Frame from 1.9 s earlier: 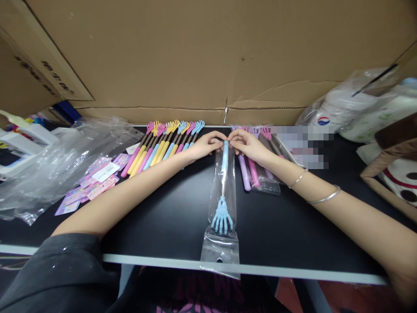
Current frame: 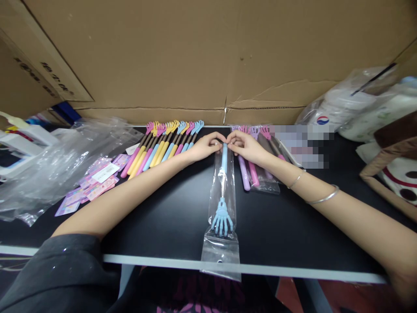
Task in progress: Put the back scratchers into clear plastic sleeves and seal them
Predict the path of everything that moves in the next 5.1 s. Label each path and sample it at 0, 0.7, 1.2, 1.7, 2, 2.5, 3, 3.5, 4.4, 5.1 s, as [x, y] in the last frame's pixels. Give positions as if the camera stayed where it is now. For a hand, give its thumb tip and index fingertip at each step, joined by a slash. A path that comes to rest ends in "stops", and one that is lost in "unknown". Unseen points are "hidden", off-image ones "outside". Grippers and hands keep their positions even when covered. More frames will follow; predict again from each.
blue back scratcher in clear sleeve: [223, 197] [224, 196] [225, 196] [226, 197] [228, 196] [228, 194] [230, 198] [226, 174] [283, 81] [267, 152]
left hand: [222, 147]/[226, 143] [222, 146]/[224, 141] [226, 142]/[225, 139] [223, 145]/[226, 140] [223, 144]/[226, 139] [223, 139]/[225, 134] [225, 137]/[228, 131] [224, 125]/[228, 124] [215, 145]/[219, 147] [216, 148]/[220, 147]
right hand: [226, 147]/[228, 143] [229, 145]/[227, 140] [229, 146]/[227, 139] [228, 146]/[227, 139] [227, 146]/[226, 141] [226, 140]/[225, 139] [225, 138]/[224, 139] [242, 120]/[242, 120] [322, 55]/[330, 7] [295, 179]/[277, 182]

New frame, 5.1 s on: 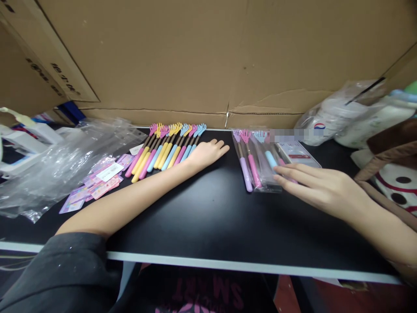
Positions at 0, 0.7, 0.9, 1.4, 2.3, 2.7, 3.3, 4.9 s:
left hand: [218, 151]/[222, 150] [218, 151]/[221, 150] [218, 151]/[222, 150] [218, 151]/[221, 149] [218, 150]/[222, 149] [218, 149]/[222, 149] [217, 149]/[222, 149] [206, 149]/[211, 144]
right hand: [294, 182]/[277, 184] [284, 184]/[281, 187] [284, 183]/[278, 185] [286, 192]/[279, 185] [281, 184]/[277, 184] [238, 193]/[241, 198] [208, 203]/[207, 208] [210, 202]/[206, 206]

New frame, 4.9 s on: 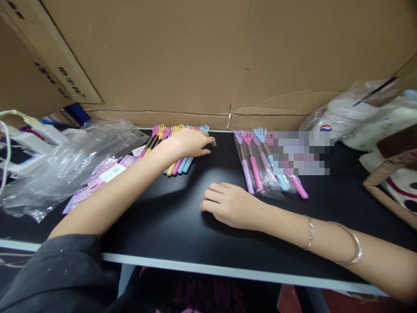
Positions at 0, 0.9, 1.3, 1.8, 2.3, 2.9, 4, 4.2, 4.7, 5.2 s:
empty clear plastic sleeve: hidden hidden hidden [74, 157] [71, 143] [167, 134] [169, 159] [169, 160] [168, 159] [177, 173]
right hand: [211, 205]/[207, 210] [211, 204]/[207, 208] [211, 203]/[206, 208] [208, 205]/[206, 208] [208, 206]/[207, 209] [207, 205]/[207, 208] [233, 165]/[224, 165] [230, 167]/[222, 164] stops

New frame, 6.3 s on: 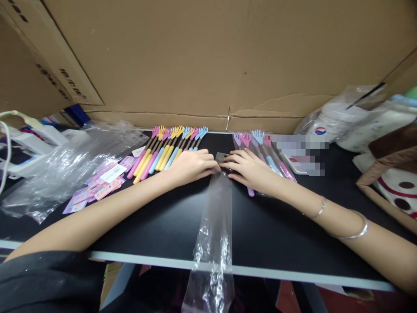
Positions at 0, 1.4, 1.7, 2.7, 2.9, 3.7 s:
empty clear plastic sleeve: [216, 228] [235, 142] [230, 155] [220, 158] [222, 159] [206, 135]
left hand: [215, 170]/[216, 169] [185, 136]/[188, 138] [189, 142]/[191, 142] [208, 164]/[213, 148] [209, 164]/[213, 149] [193, 139]/[194, 126]
right hand: [228, 174]/[222, 166] [250, 137]/[248, 150] [241, 153]/[238, 146] [232, 159]/[230, 150] [232, 159]/[230, 150] [208, 171]/[199, 164]

